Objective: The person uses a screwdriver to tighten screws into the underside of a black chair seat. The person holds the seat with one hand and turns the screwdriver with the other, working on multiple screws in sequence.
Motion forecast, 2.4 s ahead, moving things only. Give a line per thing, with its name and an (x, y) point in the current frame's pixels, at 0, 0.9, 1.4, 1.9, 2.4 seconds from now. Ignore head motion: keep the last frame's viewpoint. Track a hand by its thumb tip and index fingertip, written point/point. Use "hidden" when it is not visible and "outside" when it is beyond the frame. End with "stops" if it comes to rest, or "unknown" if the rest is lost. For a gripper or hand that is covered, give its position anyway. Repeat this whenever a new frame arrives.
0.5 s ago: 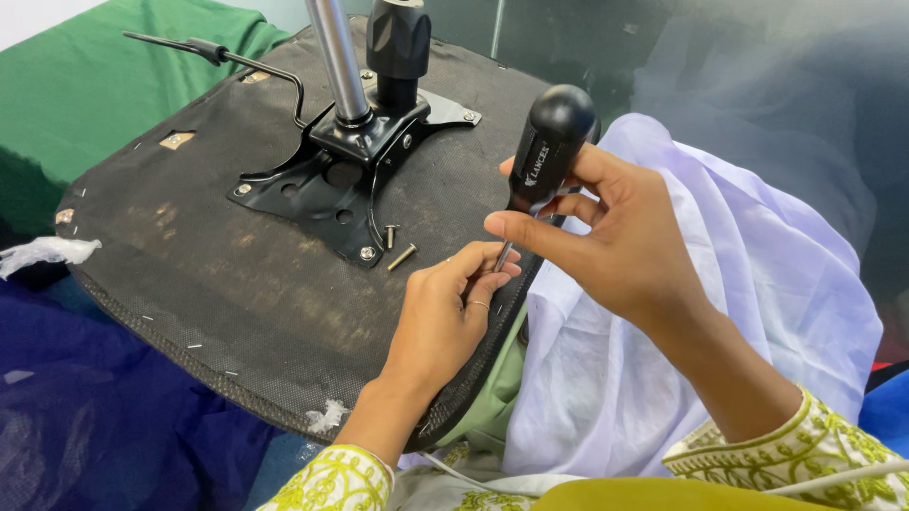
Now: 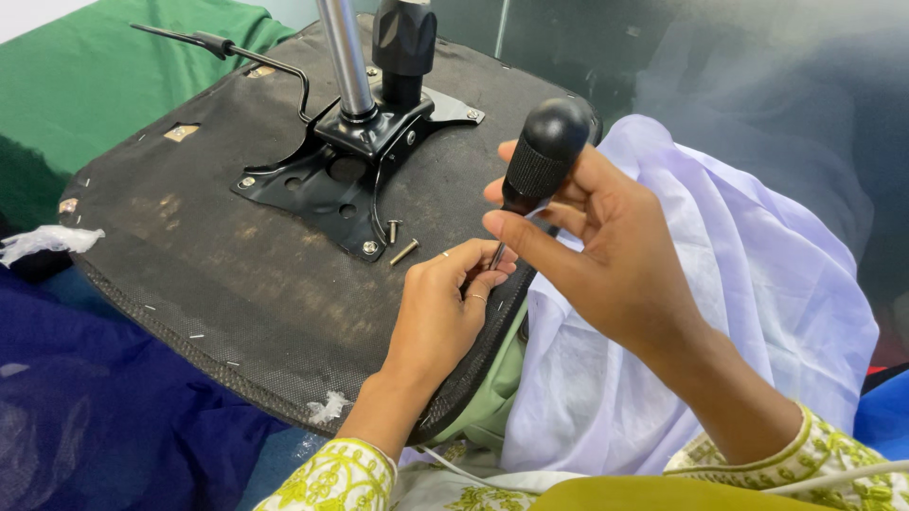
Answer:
black-handled screwdriver: (538, 168) (553, 146) (569, 140) (568, 146) (560, 148)
left hand: (498, 270)/(504, 251) (505, 270)/(500, 247) (500, 279)/(500, 250) (507, 262)/(512, 222) (502, 261)/(510, 237)
right hand: (501, 230)/(511, 156) (513, 189)/(551, 88) (537, 185)/(553, 122) (531, 199)/(536, 146) (522, 188)/(540, 130)

